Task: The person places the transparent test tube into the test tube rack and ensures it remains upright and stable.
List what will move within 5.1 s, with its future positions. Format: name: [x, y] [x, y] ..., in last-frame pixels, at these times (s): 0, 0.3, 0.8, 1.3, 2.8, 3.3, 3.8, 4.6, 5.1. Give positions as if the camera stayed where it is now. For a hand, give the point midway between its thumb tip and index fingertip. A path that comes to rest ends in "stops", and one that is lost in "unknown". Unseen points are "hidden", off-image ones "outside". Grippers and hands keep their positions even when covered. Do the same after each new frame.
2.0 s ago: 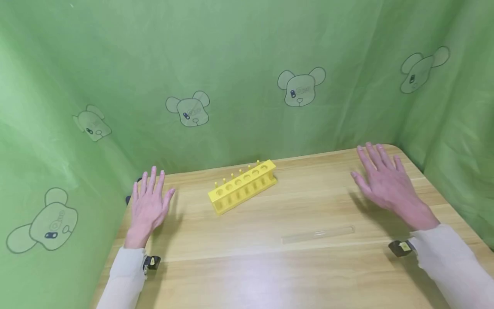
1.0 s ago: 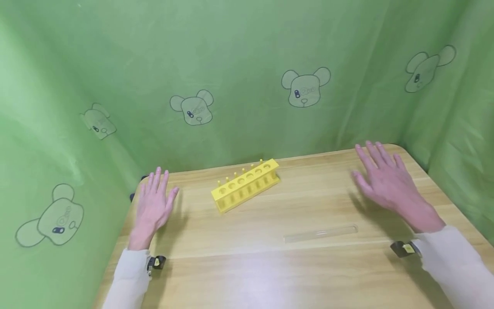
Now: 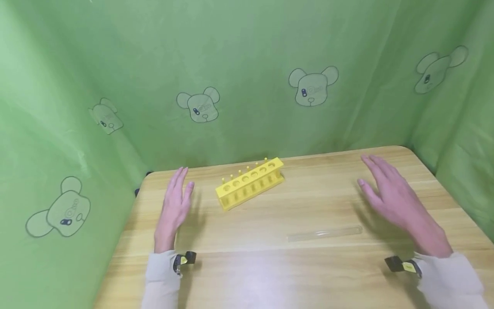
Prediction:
yellow test tube rack: [251, 184] [251, 184] [251, 184] [251, 184] [251, 183] [251, 183] [255, 186] [260, 190] [263, 193]
left hand: [202, 174] [208, 175] [224, 183] [234, 188] [239, 188] [239, 188] [240, 188] [244, 189] [247, 190]

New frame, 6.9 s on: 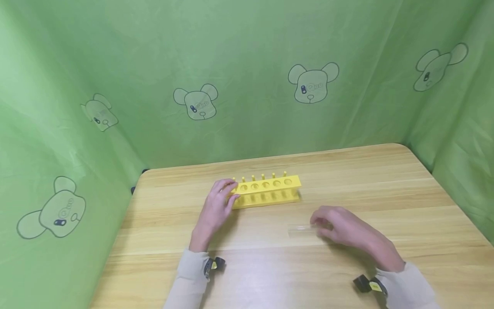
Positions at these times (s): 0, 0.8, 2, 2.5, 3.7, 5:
transparent test tube: [323, 227] [323, 217] [322, 179] [322, 168] [321, 159] [306, 155]
right hand: [324, 227] [327, 218] [330, 180] [332, 169] [332, 160] [318, 156]

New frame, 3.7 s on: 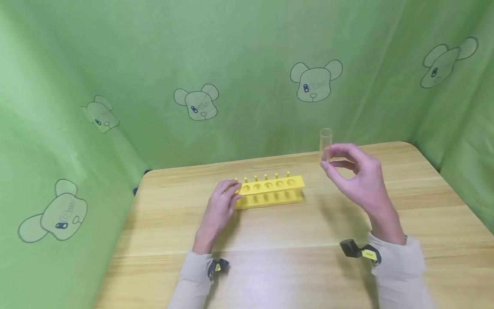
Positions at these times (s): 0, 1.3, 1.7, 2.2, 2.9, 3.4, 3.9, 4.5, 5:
transparent test tube: [324, 159] [309, 155] [307, 155] [304, 157] [298, 158] [294, 160] [290, 162] [288, 164] [286, 165]
right hand: [336, 160] [321, 156] [318, 156] [316, 156] [310, 157] [306, 159] [303, 161] [300, 162] [298, 164]

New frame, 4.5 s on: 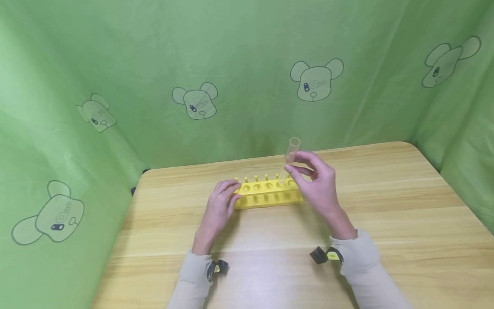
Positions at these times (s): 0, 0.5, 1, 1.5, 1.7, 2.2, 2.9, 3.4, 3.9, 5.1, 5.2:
transparent test tube: [288, 164] [286, 165] [285, 166] [284, 167] [283, 167] [283, 167] [281, 171] [281, 173] stops
right hand: [300, 163] [298, 165] [296, 165] [295, 166] [295, 166] [295, 166] [293, 169] [293, 171] stops

